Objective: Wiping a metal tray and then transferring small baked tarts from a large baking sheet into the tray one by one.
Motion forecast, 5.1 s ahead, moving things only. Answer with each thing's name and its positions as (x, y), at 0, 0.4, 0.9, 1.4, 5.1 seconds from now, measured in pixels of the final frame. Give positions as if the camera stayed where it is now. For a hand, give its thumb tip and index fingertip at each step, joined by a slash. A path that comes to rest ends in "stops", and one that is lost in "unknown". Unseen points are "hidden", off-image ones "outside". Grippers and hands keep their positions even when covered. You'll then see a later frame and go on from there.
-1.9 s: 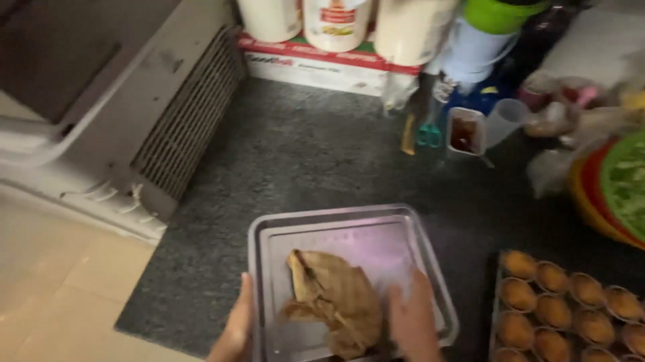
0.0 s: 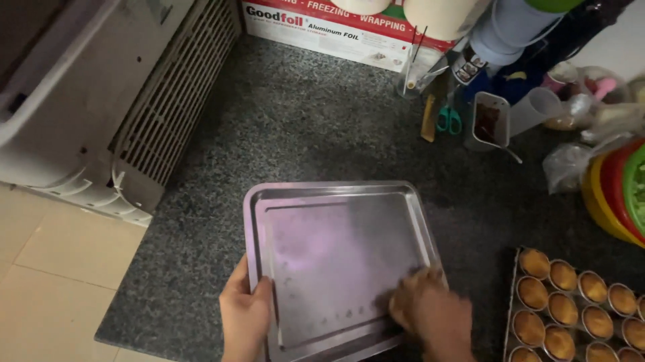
brown cloth: (413, 294) (283, 289) (286, 324) (357, 264) outside
shiny metal tray: (343, 269) (351, 268) (347, 271) (340, 273) (334, 298)
left hand: (264, 280)/(261, 248) (256, 257)/(269, 245) (257, 266)/(256, 245) (251, 274)/(252, 252) (267, 284)/(259, 270)
right hand: (435, 259)/(411, 248) (288, 267)/(282, 248) (278, 356)/(270, 340) (345, 275)/(350, 260) outside

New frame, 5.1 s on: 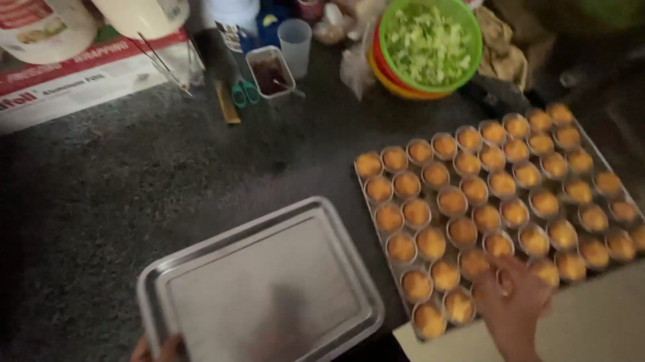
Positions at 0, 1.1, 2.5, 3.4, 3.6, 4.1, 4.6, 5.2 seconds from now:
shiny metal tray: (262, 297) (288, 283) stops
stack of small metal tart molds: (429, 321) (432, 318) outside outside (213, 355) (323, 340) (331, 329) (311, 348)
small baked tart: (429, 319) (429, 315) (219, 360) (193, 259) stops
small baked tart: (416, 286) (416, 286) (416, 286) (416, 286) (416, 286) (411, 278) (415, 289) (323, 340)
left hand: (179, 338)/(165, 332) outside/(280, 348) outside outside/(162, 351) outside/(219, 323) (347, 361)/(334, 314) (350, 351)/(338, 305) outside/(323, 309)
right hand: (486, 266)/(483, 262) (421, 331)/(438, 301) outside (205, 296)/(223, 264) (319, 304)/(323, 287) (403, 295)/(417, 258) (405, 305)/(423, 286) (321, 361)/(332, 327)

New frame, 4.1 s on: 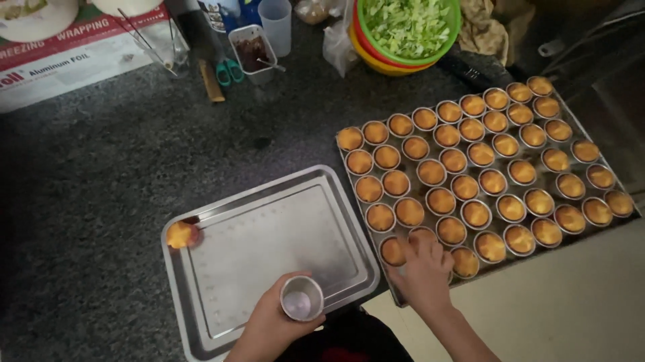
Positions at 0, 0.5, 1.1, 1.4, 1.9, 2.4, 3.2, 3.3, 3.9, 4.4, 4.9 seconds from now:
stack of small metal tart molds: (301, 299) (310, 291) (288, 301) (265, 309) (165, 360) (148, 356) outside outside (160, 358) (179, 361) (212, 342)
small baked tart: (394, 250) (396, 259) (304, 301) (296, 298) (210, 229) (201, 226) stops
left hand: (324, 318)/(313, 277) (328, 311)/(319, 271) (311, 323)/(299, 268) (292, 328)/(277, 282) outside/(162, 335) (174, 361)/(150, 332) outside/(146, 338) outside/(148, 338) outside/(162, 334) outside/(181, 338) (238, 351)/(211, 314)
right hand: (386, 266)/(399, 230) (386, 273)/(404, 255) (299, 320)/(311, 289) (294, 314)/(300, 285) (198, 243)/(210, 217) (192, 240)/(202, 213) (172, 248)/(166, 226) (173, 248)/(166, 226) (200, 243)/(206, 214) (200, 241)/(203, 211) (224, 245)/(230, 210)

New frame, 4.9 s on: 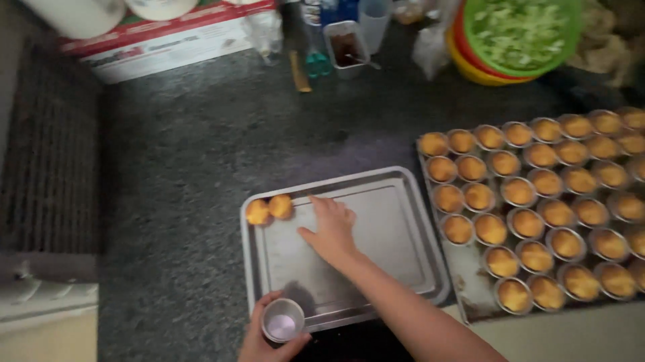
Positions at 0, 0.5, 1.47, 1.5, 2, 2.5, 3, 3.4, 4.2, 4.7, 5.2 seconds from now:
stack of small metal tart molds: (283, 321) (329, 303) (368, 294) (368, 295) (324, 303) (271, 295) (272, 294) (288, 289) (338, 306) (349, 300) (286, 289)
small baked tart: (457, 229) (456, 230) (388, 293) (384, 294) (343, 294) (307, 204) stops
small baked tart: (448, 198) (448, 198) (448, 198) (448, 198) (448, 198) (448, 198) (448, 198) (448, 202) (446, 213) (363, 299) (344, 211)
left hand: (308, 336)/(283, 294) (355, 321)/(331, 279) (387, 322)/(376, 268) (385, 324)/(376, 270) (347, 321)/(337, 276) (293, 312)/(269, 273) (294, 309)/(271, 270) (311, 305)/(286, 265) (364, 326)/(334, 278) (378, 326)/(357, 270) (308, 303)/(283, 265)
right hand: (301, 231)/(310, 198) (453, 256)/(470, 216) (381, 319)/(393, 281) (376, 321)/(390, 281) (340, 311)/(346, 292) (299, 216)/(307, 192) (294, 219)/(304, 189) (413, 208)/(431, 191) (429, 228)/(458, 201) (353, 328)/(367, 287) (332, 222)/(346, 199)

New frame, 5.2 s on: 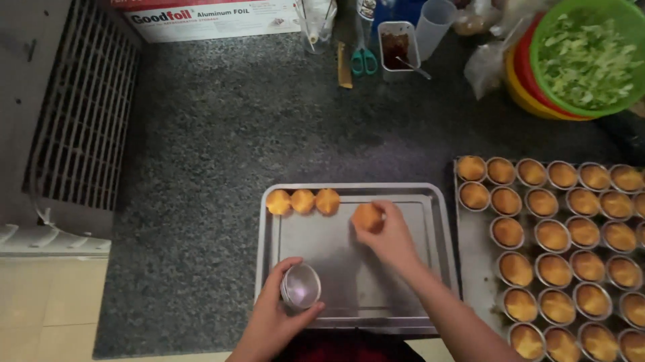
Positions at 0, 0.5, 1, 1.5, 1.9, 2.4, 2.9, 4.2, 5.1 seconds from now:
stack of small metal tart molds: (300, 287) (286, 281) (296, 281) (333, 296) (356, 310) (366, 313) (350, 293) (316, 285) (352, 282)
small baked tart: (368, 217) (354, 199) stops
small baked tart: (474, 196) (474, 196) (474, 196) (472, 195) (448, 245) (376, 310) (362, 288) (378, 200) (378, 200)
small baked tart: (471, 168) (471, 168) (471, 168) (471, 168) (471, 168) (471, 168) (471, 168) (471, 168) (416, 245)
left hand: (320, 305)/(301, 261) (305, 297)/(285, 256) (314, 300)/(297, 256) (352, 321)/(336, 271) (377, 333)/(359, 281) (392, 341)/(381, 288) (365, 322)/(366, 269) (335, 304)/(317, 265) (371, 305)/(354, 257)
right hand: (355, 226)/(373, 205) (347, 211)/(356, 187) (387, 207)/(402, 183) (462, 208)/(483, 186) (429, 260)/(463, 236) (369, 335)/(380, 300) (364, 302)/(366, 280) (448, 182)/(462, 165) (406, 274)/(416, 234)

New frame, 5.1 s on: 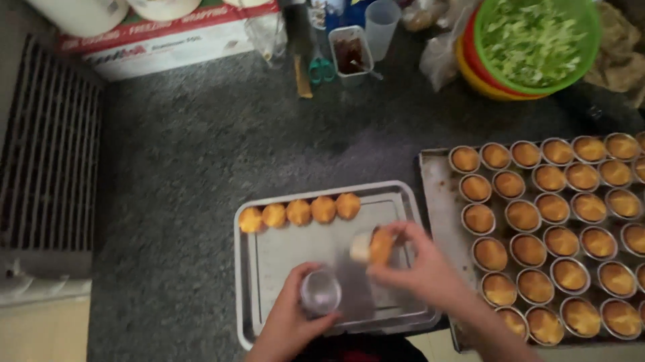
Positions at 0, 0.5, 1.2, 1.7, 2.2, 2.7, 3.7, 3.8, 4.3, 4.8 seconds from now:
stack of small metal tart molds: (319, 293) (317, 313) (292, 299) (296, 294) (298, 296) (299, 299) (352, 289) (352, 294) (328, 320) (286, 322)
small baked tart: (380, 247) (338, 310) (384, 222) (373, 199) stops
small baked tart: (465, 159) (465, 159) (465, 159) (465, 159) (465, 159) (463, 158) (415, 261) (395, 276) (362, 317) (407, 207)
left hand: (340, 314)/(321, 267) (339, 338)/(333, 285) (311, 319)/(293, 274) (312, 314)/(294, 269) (315, 317)/(297, 274) (317, 320)/(294, 277) (369, 315)/(354, 262) (368, 322)/(357, 267) (355, 350)/(341, 292) (304, 340)/(281, 294)
right hand: (369, 278)/(378, 236) (332, 340)/(342, 294) (375, 238)/(387, 210) (371, 213)/(373, 186) (470, 160)/(481, 143) (451, 169)/(470, 152) (398, 283)/(429, 246) (381, 304)/(405, 264) (355, 345)/(372, 302) (395, 215)/(406, 196)

